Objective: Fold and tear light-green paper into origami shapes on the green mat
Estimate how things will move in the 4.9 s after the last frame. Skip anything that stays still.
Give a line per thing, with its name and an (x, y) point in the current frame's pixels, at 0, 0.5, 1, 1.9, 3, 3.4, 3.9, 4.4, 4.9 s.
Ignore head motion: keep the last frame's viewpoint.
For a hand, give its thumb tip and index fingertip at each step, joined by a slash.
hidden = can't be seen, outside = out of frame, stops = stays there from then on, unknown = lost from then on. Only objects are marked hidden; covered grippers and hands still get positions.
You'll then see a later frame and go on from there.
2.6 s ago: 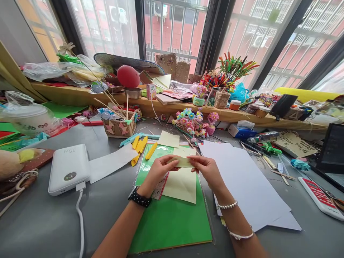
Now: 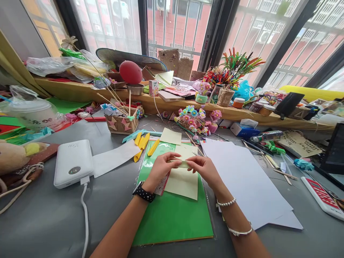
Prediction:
light-green folded paper strip: (184, 164) (183, 164) (185, 166) (182, 167) (183, 169) (179, 163) (177, 161) (174, 159) (175, 158)
left hand: (182, 162)/(182, 156) (183, 160)/(182, 158) (181, 159)/(178, 155) (183, 160)/(177, 150) (183, 160)/(177, 150) (179, 155)/(172, 148) (181, 158)/(173, 149) (178, 155)/(170, 148) (177, 154)/(171, 147)
right hand: (188, 162)/(184, 163) (187, 162)/(186, 165) (189, 160)/(187, 167) (184, 165)/(183, 170) (183, 164)/(187, 176) (181, 167)/(184, 173) (182, 166)/(182, 172) (183, 168)/(182, 174) (187, 160)/(186, 164)

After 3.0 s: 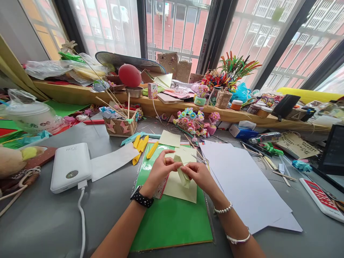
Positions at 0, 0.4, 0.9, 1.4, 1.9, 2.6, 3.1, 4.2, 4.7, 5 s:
light-green folded paper strip: (182, 171) (178, 166) (176, 164) (173, 162) (174, 160) (175, 159) (174, 157) (176, 161) stops
left hand: (182, 163)/(175, 152) (178, 158)/(171, 150) (180, 160)/(172, 152) (177, 157)/(169, 151) (176, 156)/(170, 150) (175, 155)/(170, 150) (173, 153)/(167, 149) (180, 161)/(174, 150) stops
right hand: (181, 167)/(186, 179) (179, 169)/(183, 175) (181, 168)/(180, 175) (181, 171)/(181, 176) (186, 163)/(185, 167) (189, 161)/(190, 159) (188, 161)/(185, 162) (187, 162)/(183, 164) stops

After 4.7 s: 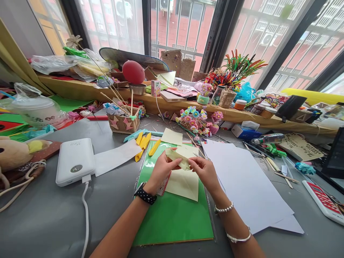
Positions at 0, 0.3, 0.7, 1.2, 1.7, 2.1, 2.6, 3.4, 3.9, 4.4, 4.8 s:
light-green folded paper strip: (178, 158) (178, 158) (178, 158) (179, 159) (180, 158) (179, 158) (179, 159) (179, 162) (185, 153) stops
right hand: (189, 160)/(186, 163) (190, 161)/(187, 163) (190, 161)/(187, 163) (190, 160)/(187, 162) (191, 159)/(188, 162) (188, 162)/(186, 165) (188, 163)/(186, 167) (185, 170)/(184, 176) (189, 161)/(187, 166) stops

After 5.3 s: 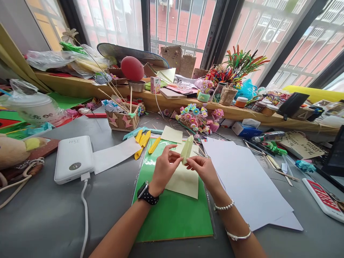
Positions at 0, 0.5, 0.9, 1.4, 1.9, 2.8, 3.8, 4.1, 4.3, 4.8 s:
light-green folded paper strip: (187, 150) (190, 151) (190, 153) (190, 161) (187, 162) (187, 159) (187, 159) stops
left hand: (183, 158)/(178, 147) (181, 158)/(178, 146) (182, 156)/(178, 146) (184, 158)/(180, 147) (184, 158)/(181, 150) (182, 156)/(182, 155) (182, 155)/(181, 152) stops
right hand: (188, 160)/(185, 163) (187, 159)/(183, 163) (186, 161)/(181, 164) (191, 159)/(189, 156) (192, 158)/(189, 160) (196, 157)/(192, 156) (196, 154)/(193, 159) (197, 153)/(193, 158) (196, 154)/(193, 158) (194, 158)/(193, 158)

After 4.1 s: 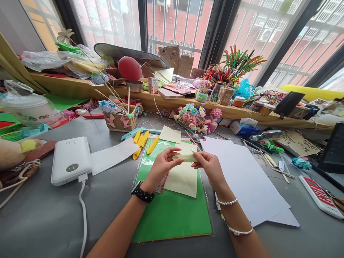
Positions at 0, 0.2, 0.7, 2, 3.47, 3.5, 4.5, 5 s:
light-green folded paper strip: (186, 157) (186, 158) (187, 157) (186, 159) (182, 159) (181, 159) (178, 155) (176, 158)
left hand: (184, 159)/(182, 150) (182, 158)/(180, 151) (181, 157)/(180, 152) (181, 159)/(183, 155) (185, 161)/(185, 162) (186, 162)/(185, 162) (186, 162)/(183, 165) (183, 158)/(182, 160)
right hand: (195, 153)/(191, 157) (194, 153)/(191, 158) (192, 157)/(191, 158) (192, 159)/(189, 156) (186, 164)/(185, 163) (186, 164)/(185, 164) (185, 164)/(181, 167) (183, 165)/(181, 168)

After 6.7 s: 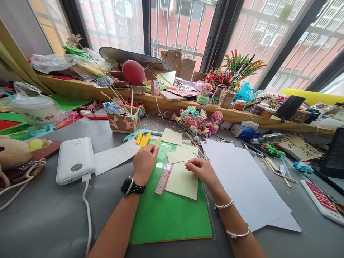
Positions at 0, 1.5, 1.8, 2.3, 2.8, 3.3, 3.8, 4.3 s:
light-green folded paper strip: (156, 145) (159, 150) (154, 152) stops
left hand: (158, 148)/(157, 152) (162, 150)/(162, 147) (177, 168)/(180, 161) (173, 162)/(174, 161) (172, 156)/(182, 155) (173, 148)/(179, 152) (177, 154)/(178, 158) (177, 153)/(176, 158)
right hand: (186, 164)/(186, 167) (187, 163)/(186, 166) (189, 161)/(188, 164) (188, 162)/(187, 166) (201, 149)/(191, 157) (195, 156)/(193, 153) (188, 162)/(181, 152) (187, 166)/(176, 156)

